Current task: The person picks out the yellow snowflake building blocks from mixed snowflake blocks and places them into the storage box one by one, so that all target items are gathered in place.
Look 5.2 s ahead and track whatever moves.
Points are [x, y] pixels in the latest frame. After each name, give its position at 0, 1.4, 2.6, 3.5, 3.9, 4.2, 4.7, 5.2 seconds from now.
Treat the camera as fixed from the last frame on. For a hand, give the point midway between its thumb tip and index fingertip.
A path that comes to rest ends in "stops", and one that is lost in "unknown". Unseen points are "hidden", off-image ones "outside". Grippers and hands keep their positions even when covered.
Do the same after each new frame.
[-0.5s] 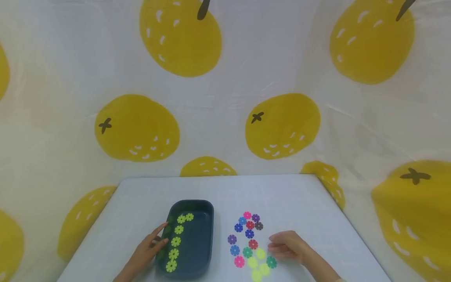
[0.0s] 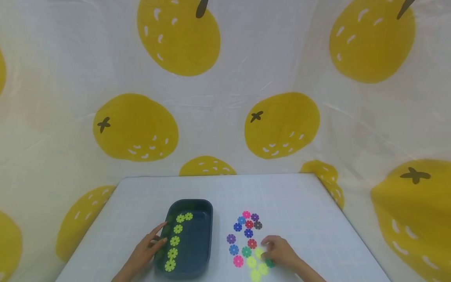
yellow snowflake block: [259, 252] [263, 254] [266, 242] [249, 228] [239, 225] [229, 221] [212, 216] [201, 211]
right hand: [262, 254] [260, 259] [271, 245] [250, 231] [238, 228] [228, 222] [212, 216] [199, 211]

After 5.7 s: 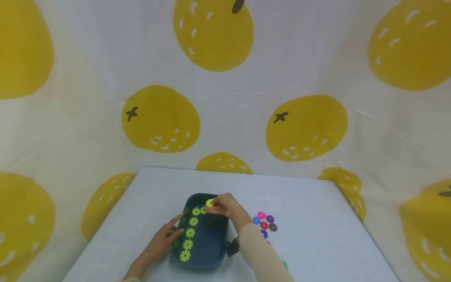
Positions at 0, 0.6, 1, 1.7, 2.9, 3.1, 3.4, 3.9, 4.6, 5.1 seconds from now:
yellow snowflake block: [210, 203] [205, 211] [205, 217] stops
right hand: [210, 204] [205, 213] [208, 218] [208, 221] [208, 215] [207, 216] [207, 212] [244, 200] [290, 245] [285, 256]

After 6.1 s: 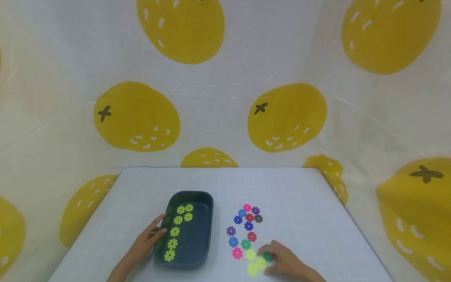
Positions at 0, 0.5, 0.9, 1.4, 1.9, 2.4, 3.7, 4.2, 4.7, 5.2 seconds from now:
yellow snowflake block: [261, 263] [261, 265] [263, 266] [263, 256] [258, 242] [242, 230] [195, 214] [187, 214] [187, 218] [188, 226]
right hand: [260, 267] [261, 269] [262, 273] [263, 258] [261, 245] [241, 232] [195, 213] [186, 213] [187, 219] [189, 229]

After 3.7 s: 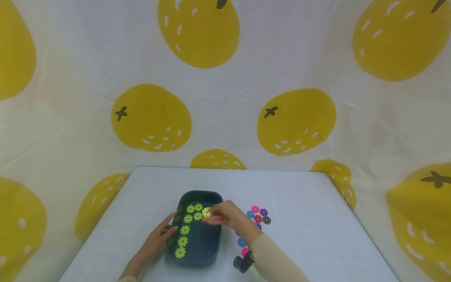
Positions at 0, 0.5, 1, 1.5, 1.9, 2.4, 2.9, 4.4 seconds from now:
yellow snowflake block: [206, 212] [198, 212] [198, 217] [198, 225] stops
right hand: [206, 212] [197, 212] [198, 217] [199, 228] [199, 230] [204, 222] [203, 225] [268, 246]

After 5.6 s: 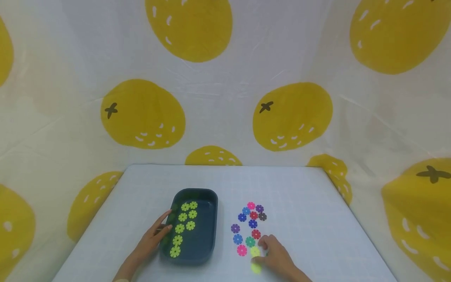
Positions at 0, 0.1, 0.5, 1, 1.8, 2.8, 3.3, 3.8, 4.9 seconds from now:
yellow snowflake block: [254, 251] [254, 251] [254, 251] [254, 251] [254, 251] [258, 250] [257, 245] [252, 235] [224, 220]
right hand: [255, 256] [254, 256] [254, 256] [255, 256] [254, 257] [256, 252] [258, 245] [252, 237] [223, 218]

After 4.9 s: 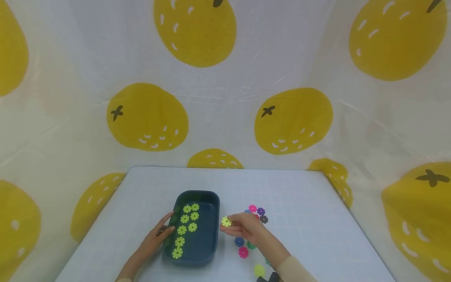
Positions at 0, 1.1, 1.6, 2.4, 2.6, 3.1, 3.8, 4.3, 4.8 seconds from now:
yellow snowflake block: [226, 222] [200, 219] [194, 217] [192, 227] [192, 229] [193, 234] [190, 238] stops
right hand: [225, 220] [197, 217] [192, 217] [191, 226] [190, 229] [191, 232] [195, 234] [194, 229] [217, 227]

